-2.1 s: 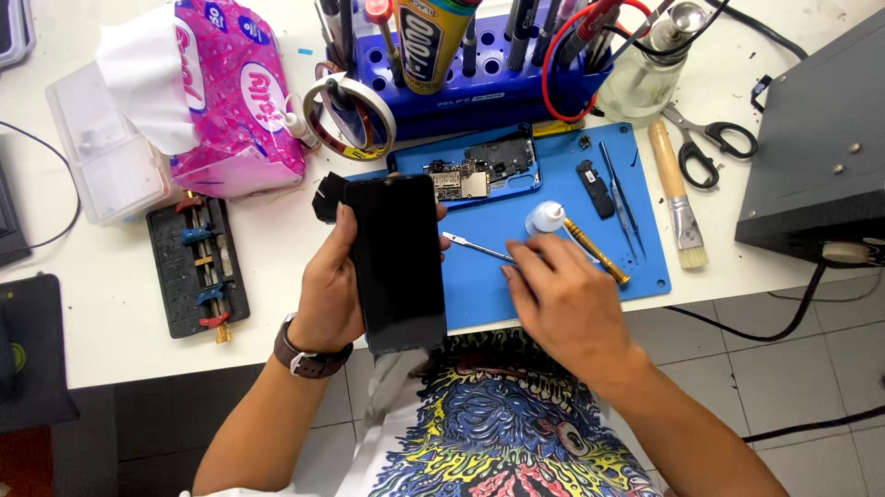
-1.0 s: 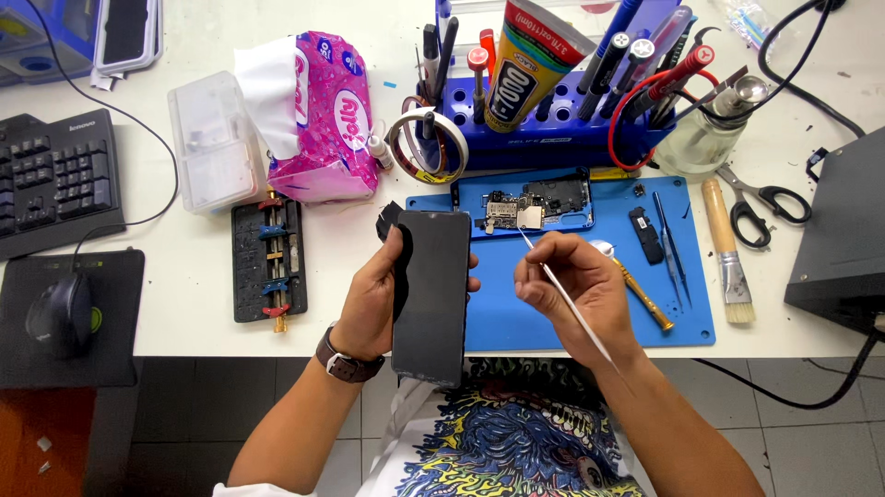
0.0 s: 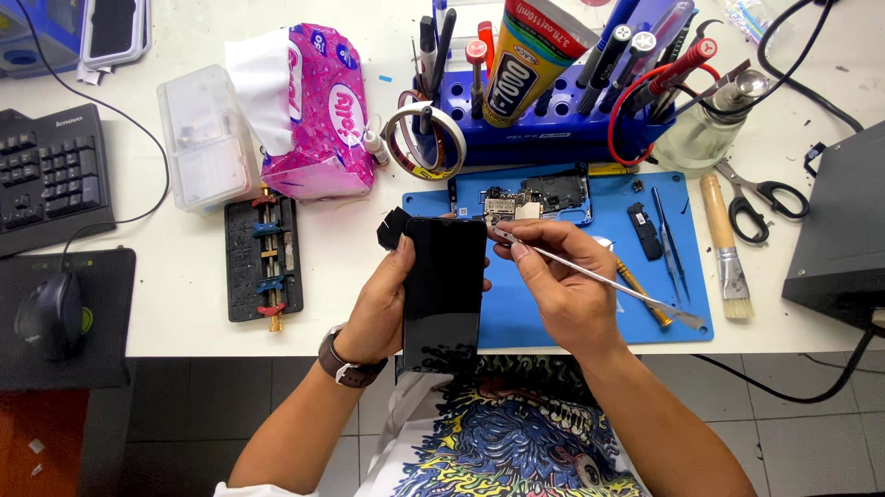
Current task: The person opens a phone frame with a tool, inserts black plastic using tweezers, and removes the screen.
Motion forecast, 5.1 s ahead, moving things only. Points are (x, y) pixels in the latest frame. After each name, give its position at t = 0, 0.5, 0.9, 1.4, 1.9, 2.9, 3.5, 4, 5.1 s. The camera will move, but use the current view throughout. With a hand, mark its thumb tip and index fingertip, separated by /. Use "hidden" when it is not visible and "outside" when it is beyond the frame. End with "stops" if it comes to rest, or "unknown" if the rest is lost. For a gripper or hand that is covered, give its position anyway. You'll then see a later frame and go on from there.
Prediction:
black phone screen assembly: (444, 294) (443, 293) (444, 294) (453, 284) (458, 273) (451, 273) (446, 273) (445, 281) (443, 286)
metal pry tool: (597, 277) (591, 271) (591, 269) (596, 272) (605, 259) (593, 269) (579, 283) (585, 304) (598, 328)
black plastic shim: (394, 228) (393, 228) (394, 231) (407, 226) (417, 227) (396, 225) (388, 218) (399, 210) (427, 241)
left hand: (412, 239)/(463, 219) (412, 238)/(463, 219) (409, 237)/(462, 224) (437, 234)/(473, 220) (461, 240)/(445, 204) (411, 239)/(435, 268) (399, 226)/(426, 257) (420, 225)/(421, 193) (466, 320)/(452, 247)
right hand: (513, 244)/(513, 236) (508, 242)/(507, 237) (506, 241)/(503, 236) (513, 238)/(510, 232) (521, 224)/(520, 219) (496, 227)/(495, 231) (489, 248)/(487, 249) (490, 265)/(490, 268) (507, 319)/(501, 325)

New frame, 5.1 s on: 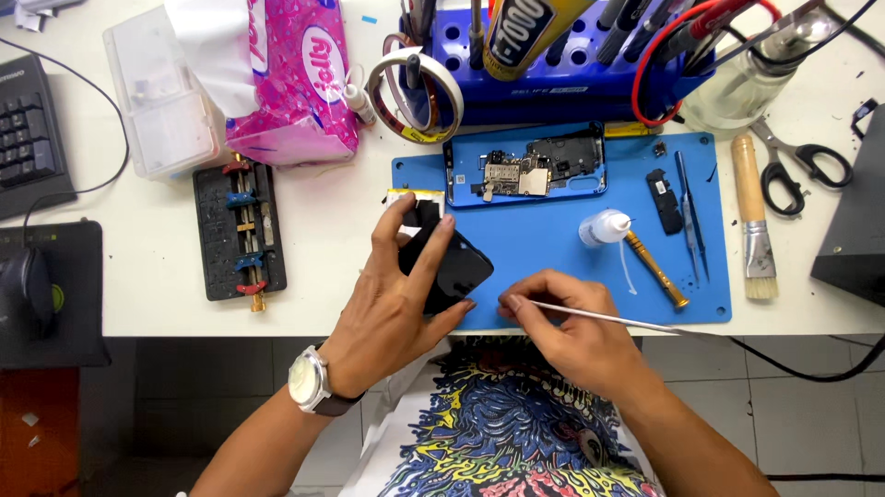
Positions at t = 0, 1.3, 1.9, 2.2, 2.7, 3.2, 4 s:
black phone screen assembly: (440, 265) (413, 313) (388, 245) (388, 246) (385, 247) (378, 256) (374, 255)
metal pry tool: (615, 319) (493, 248) (466, 228) stops
black plastic shim: (422, 214) (449, 254) (418, 174) (416, 173) (417, 178) (416, 190) (430, 201)
left hand: (466, 300)/(450, 221) (458, 346)/(455, 279) (425, 273)/(423, 209) (429, 271)/(426, 216) (443, 266)/(431, 205) (449, 274)/(442, 207) (459, 290)/(486, 253)
right hand: (511, 300)/(504, 306) (514, 275)/(544, 271) (461, 249)/(446, 238) (461, 251)/(446, 241) (461, 259)/(446, 247) (462, 270)/(455, 261) (447, 285)/(447, 252)

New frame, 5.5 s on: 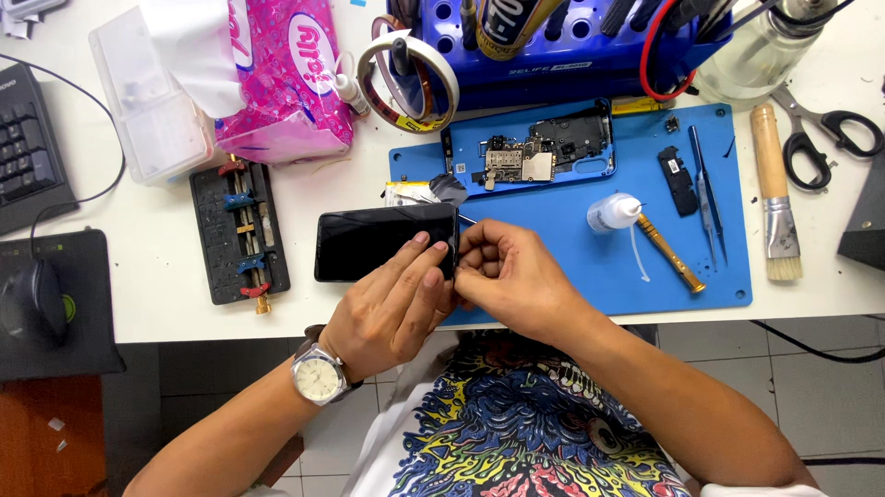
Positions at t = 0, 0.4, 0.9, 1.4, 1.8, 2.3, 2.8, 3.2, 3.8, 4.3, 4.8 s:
black phone screen assembly: (386, 243) (391, 246) (395, 246) (389, 247) (391, 251) (380, 251) (382, 252) (386, 248) (383, 262) (362, 267) (319, 239)
black plastic shim: (448, 188) (445, 188) (441, 186) (444, 187) (451, 195) (451, 201) (461, 210) (461, 218) (467, 225) (457, 230) (457, 230)
left hand: (448, 285)/(447, 268) (449, 286)/(447, 268) (445, 284)/(447, 271) (457, 292)/(471, 276) (443, 287)/(438, 212) (442, 293)/(471, 212) (436, 310)/(481, 228) (429, 309)/(483, 227) (405, 309)/(453, 241) (414, 305)/(436, 252) (402, 258)/(403, 173)
right hand: (452, 276)/(451, 261) (450, 279)/(449, 262) (454, 272)/(442, 257) (456, 275)/(450, 255) (459, 282)/(459, 260) (461, 285)/(453, 270) (447, 285)/(463, 279) (448, 286)/(459, 275) (433, 300)/(435, 282) (463, 228)/(457, 203) (439, 120)/(429, 95)

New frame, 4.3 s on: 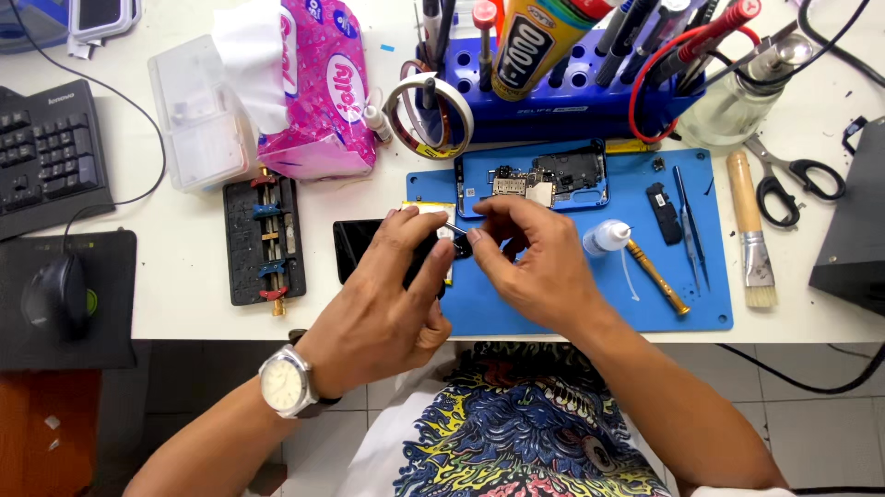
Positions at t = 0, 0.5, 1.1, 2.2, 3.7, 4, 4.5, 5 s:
black phone screen assembly: (387, 254) (347, 233) (307, 176) (330, 135) (309, 150) (287, 160) (316, 215) (336, 212)
curved metal tweezers: hidden hidden hidden hidden outside (417, 45) (466, 217) (477, 227)
left hand: (427, 296)/(455, 239) (418, 255)/(427, 178) (369, 199)/(374, 104) (349, 151)/(361, 76) (328, 166)/(325, 90) (324, 177)/(305, 95) (374, 236)/(320, 117) (391, 234)/(349, 109)
right hand: (473, 233)/(469, 212) (460, 134)/(452, 115) (411, 87)/(406, 52) (430, 45)/(427, 65) outside (446, 63)/(472, 40) (499, 247)/(481, 229) (487, 261)/(479, 246)

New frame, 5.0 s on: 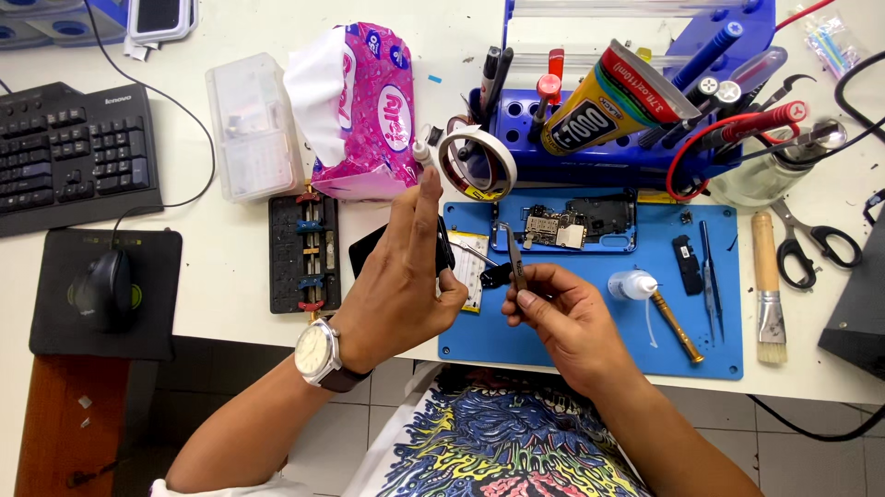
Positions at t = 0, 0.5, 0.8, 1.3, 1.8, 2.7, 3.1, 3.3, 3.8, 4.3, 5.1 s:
black phone screen assembly: (402, 254) (397, 263) (402, 266) (398, 286) (395, 300) (381, 301) stops
curved metal tweezers: (516, 264) (514, 268) (512, 269) (518, 288) (496, 301) (480, 298) (474, 295) (472, 291) (478, 282) (467, 283) (476, 278)
left hand: (444, 271)/(431, 172) (438, 277)/(421, 183) (444, 281)/(424, 189) (427, 326)/(438, 241) (413, 343)/(441, 273) (404, 350)/(449, 283) (404, 354)/(449, 287) (403, 355)/(444, 285) (405, 350)/(447, 294) (408, 354)/(456, 301) (405, 352)/(455, 294)
right hand: (522, 297)/(515, 281) (520, 287)/(520, 278) (518, 290)/(512, 279) (514, 295)/(504, 292) (486, 311)/(489, 297) (459, 321)/(480, 295) (452, 329)/(485, 291) (453, 321)/(487, 287) (452, 309)/(487, 288) (453, 305)/(479, 283) (450, 314)/(479, 281)

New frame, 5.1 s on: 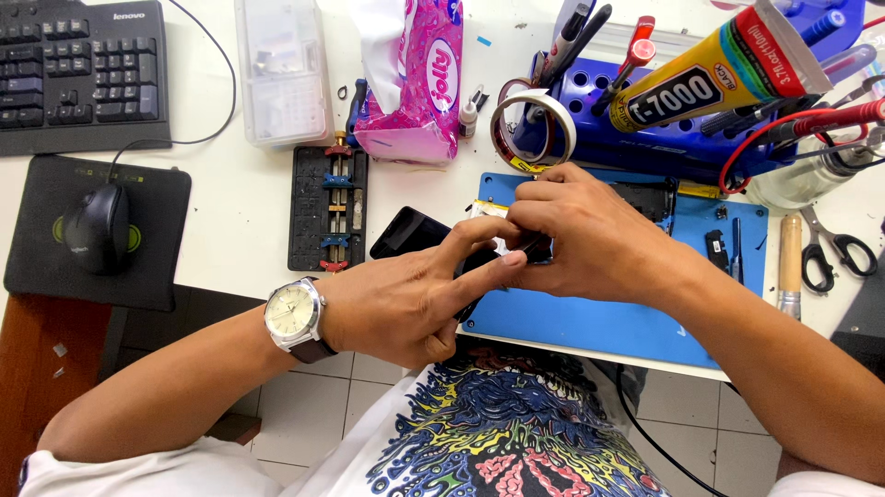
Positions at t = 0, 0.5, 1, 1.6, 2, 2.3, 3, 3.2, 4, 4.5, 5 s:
black phone screen assembly: (433, 255) (436, 265) (455, 243) (472, 248) (476, 239) (474, 242) (474, 239) (471, 239) (468, 242) (473, 239) (477, 238)
curved metal tweezers: (524, 244) (517, 254) (530, 255) (550, 264) (550, 258) (551, 260) (549, 258) (547, 257) (542, 259) stops
black plastic shim: hidden hidden hidden hidden hidden hidden (534, 313) (509, 349) (478, 294) (506, 278) (503, 283)
left hand: (443, 314)/(521, 254) (446, 322)/(508, 218) (465, 300)/(502, 243) (486, 327)/(516, 256) (535, 369)/(528, 349) (512, 282)/(520, 298) (527, 322)/(529, 314) (489, 353)/(496, 356) (478, 300)/(490, 281) (493, 299)/(504, 280) (487, 314)/(510, 288)
right hand: (492, 279)/(527, 248) (490, 276)/(516, 253) (504, 271)/(542, 257) (521, 278)/(559, 268) (523, 268)/(559, 261) (523, 271)/(553, 262) (525, 268)/(560, 260) (521, 269)/(555, 261) (517, 269)/(550, 262) stops

